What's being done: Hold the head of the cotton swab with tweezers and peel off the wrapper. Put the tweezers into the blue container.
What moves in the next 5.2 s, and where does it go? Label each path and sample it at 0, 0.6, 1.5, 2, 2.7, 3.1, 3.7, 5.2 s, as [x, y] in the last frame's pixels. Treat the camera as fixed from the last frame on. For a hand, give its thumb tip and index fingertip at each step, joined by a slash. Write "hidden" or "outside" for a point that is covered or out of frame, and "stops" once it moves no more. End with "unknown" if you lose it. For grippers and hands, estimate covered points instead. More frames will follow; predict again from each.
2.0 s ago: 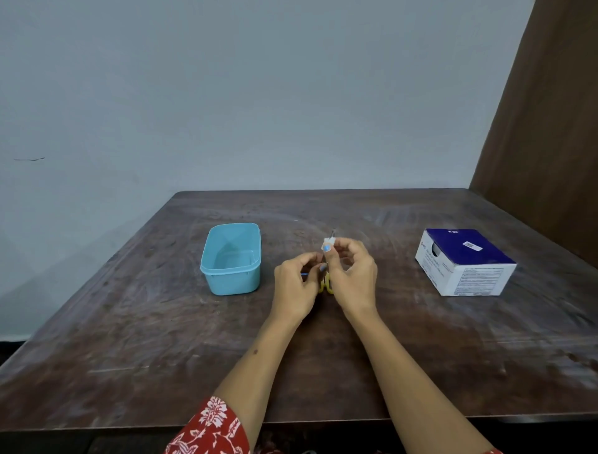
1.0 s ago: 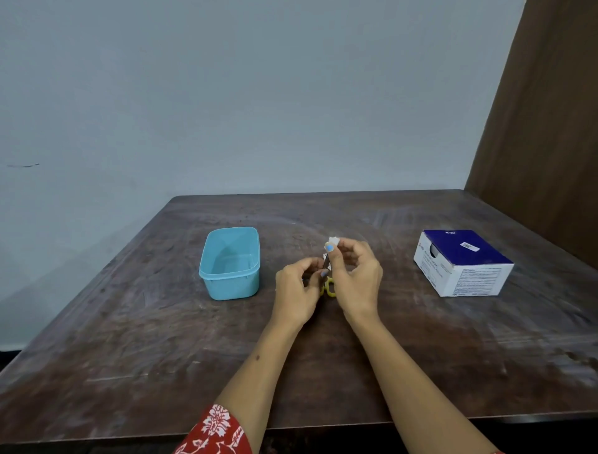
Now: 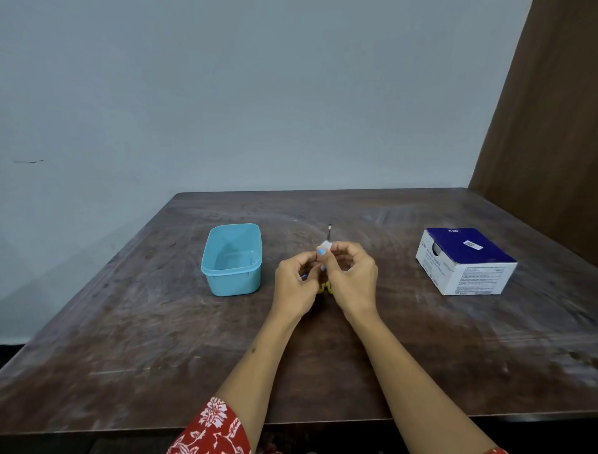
small white swab pad: [324, 246] [326, 247] [322, 248] [331, 240] [344, 234] [336, 237] [380, 237] [355, 238]
left hand: [318, 266]/[326, 256] [321, 268]/[328, 259] [316, 263]/[325, 255] [324, 268]/[330, 260] [327, 267]/[329, 259] [323, 263]/[326, 254] [323, 262]/[324, 254] [243, 259]/[229, 253]
right hand: [321, 246]/[326, 247] [323, 247]/[326, 250] [316, 247]/[322, 250] [327, 240]/[332, 243] [338, 234]/[342, 236] [331, 238]/[336, 241] [378, 237]/[379, 239] [354, 236]/[357, 241]

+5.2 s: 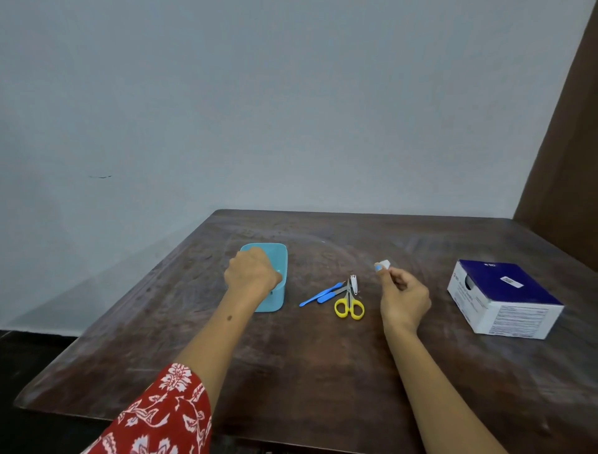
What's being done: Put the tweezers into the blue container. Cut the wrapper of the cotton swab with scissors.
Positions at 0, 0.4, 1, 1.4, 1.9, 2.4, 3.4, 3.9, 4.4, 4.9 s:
small white swab pad: [382, 265] [387, 266] [382, 269] [376, 276] [374, 269] [362, 263] [355, 264] stops
yellow-handled scissors: [349, 301] [349, 301] [359, 302] [355, 310] [350, 273] [347, 274] [351, 284] stops
left hand: [270, 276]/[258, 269] [268, 260]/[264, 261] [359, 305]/[348, 307] [365, 325]/[342, 304] [353, 288]/[347, 274] [349, 288]/[350, 278] [357, 299]/[358, 289] [354, 294]/[354, 279] stops
right hand: [381, 262]/[384, 267] [384, 265]/[394, 259] [379, 268]/[380, 270] [381, 264]/[379, 271] [375, 269]/[381, 261] [362, 266]/[375, 247] [369, 270]/[361, 254] [360, 271]/[356, 261] stops

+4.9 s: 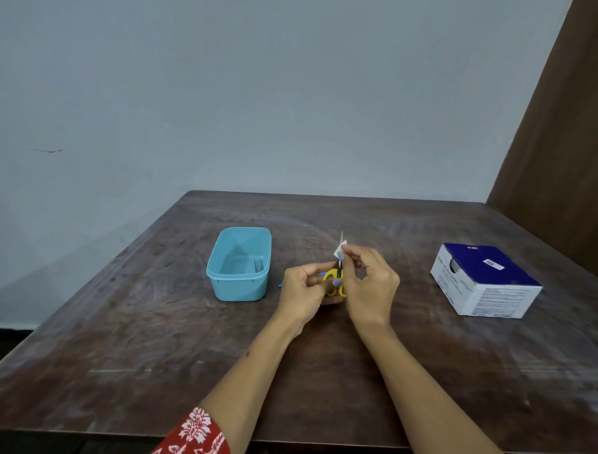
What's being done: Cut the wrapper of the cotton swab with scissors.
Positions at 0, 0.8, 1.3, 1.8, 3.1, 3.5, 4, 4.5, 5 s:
small white swab pad: [340, 250] [330, 256] [334, 255] [327, 262] [327, 260] [330, 260] stops
yellow-handled scissors: [337, 272] [328, 260] [329, 256] [328, 255] [322, 254] [325, 256] [329, 256] [331, 261] [326, 256]
left hand: [341, 282]/[339, 267] [325, 270]/[333, 255] [326, 266]/[332, 257] [322, 263]/[330, 251] [318, 261]/[325, 251] [321, 262]/[327, 253] [322, 263]/[331, 254] [326, 267]/[334, 260] [321, 262]/[329, 255]
right hand: [348, 255]/[344, 246] [331, 264]/[334, 250] [330, 263]/[334, 247] [331, 266]/[326, 258] [324, 267]/[328, 254] [328, 267]/[326, 260] [338, 266]/[335, 258] [335, 263]/[334, 249] [326, 267]/[337, 241]

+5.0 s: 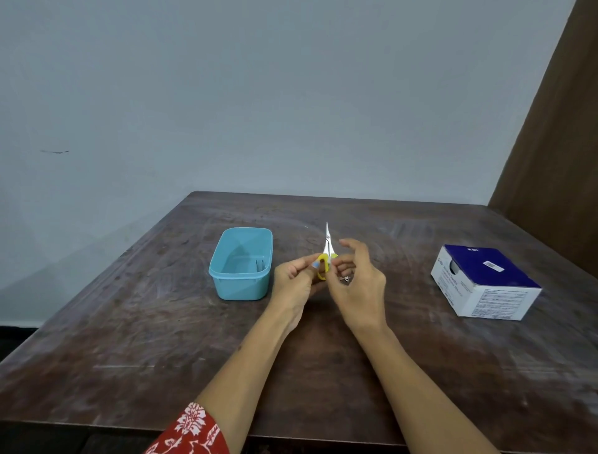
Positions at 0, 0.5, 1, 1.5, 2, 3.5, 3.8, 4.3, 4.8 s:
small white swab pad: [333, 257] [331, 260] [340, 256] [340, 261] [332, 255] [335, 258] [343, 251] stops
left hand: [321, 262]/[329, 255] [319, 262]/[327, 254] [324, 263]/[331, 255] [318, 262]/[326, 254] [319, 261]/[328, 253] [315, 260]/[323, 248] [317, 265]/[326, 247] [335, 264]/[336, 250] [326, 264]/[336, 256]
right hand: [327, 267]/[337, 242] [324, 268]/[332, 248] [340, 259]/[353, 239] [338, 263]/[351, 248] [336, 263]/[335, 254] [337, 264]/[339, 259] [345, 259]/[344, 251] [344, 256]/[344, 246] [349, 254]/[347, 242]

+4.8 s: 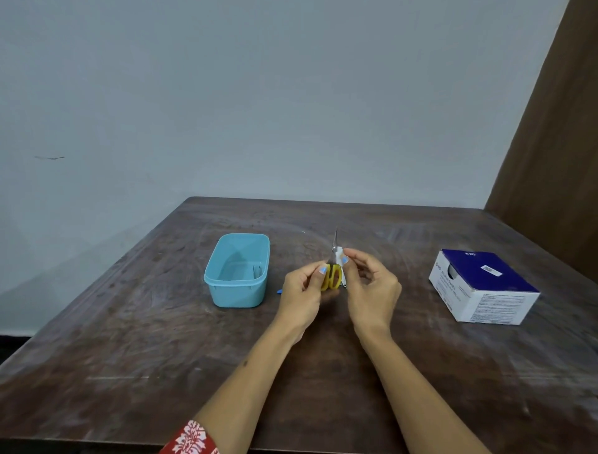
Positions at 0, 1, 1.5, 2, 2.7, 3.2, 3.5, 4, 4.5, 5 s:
small white swab pad: [340, 255] [343, 255] [350, 250] [355, 250] [332, 267] [327, 274] [333, 264] [318, 276] [324, 272] [337, 264]
yellow-handled scissors: [333, 266] [336, 270] [344, 281] [344, 282] [330, 270] [326, 262] [334, 266] [322, 257] [326, 260] [333, 264]
left hand: [324, 270]/[333, 262] [330, 273]/[342, 266] [336, 280]/[350, 279] [336, 281]/[350, 281] [327, 271]/[338, 269] [322, 270]/[331, 258] [329, 273]/[340, 263] [313, 263]/[324, 256] [318, 266]/[329, 260] [326, 270]/[335, 263]
right hand: [347, 260]/[345, 247] [346, 256]/[343, 251] [352, 253]/[356, 245] [357, 252]/[360, 245] [341, 276]/[336, 270] [335, 282]/[330, 277] [341, 270]/[337, 265] [328, 283]/[320, 277] [328, 279]/[329, 274] [346, 270]/[342, 263]

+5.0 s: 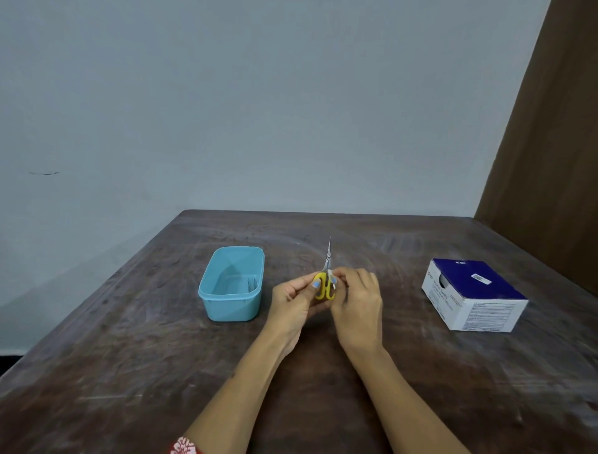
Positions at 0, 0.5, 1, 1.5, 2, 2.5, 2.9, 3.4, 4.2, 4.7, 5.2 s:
small white swab pad: [331, 275] [336, 279] [315, 287] [320, 278] [339, 267] [356, 267] [328, 279] [325, 279] [338, 271] [323, 277] [317, 289]
yellow-handled scissors: [326, 275] [324, 272] [317, 270] [321, 271] [336, 286] [343, 300] [325, 281] [319, 277] [333, 280] [319, 277] [317, 274]
left hand: [320, 282]/[329, 274] [314, 279]/[320, 272] [311, 277]/[319, 269] [316, 279]/[324, 270] [333, 291]/[342, 284] [340, 308]/[347, 300] [322, 287]/[328, 275] [316, 284]/[319, 273] [341, 288]/[341, 274] [311, 265]/[334, 281] [308, 270]/[325, 279]
right hand: [340, 281]/[335, 275] [346, 285]/[339, 275] [320, 293]/[320, 289] [323, 285]/[324, 281] [345, 274]/[341, 267] [362, 273]/[359, 268] [334, 285]/[331, 280] [328, 288]/[325, 284] [342, 277]/[340, 270] [327, 281]/[323, 274] [317, 295]/[320, 294]

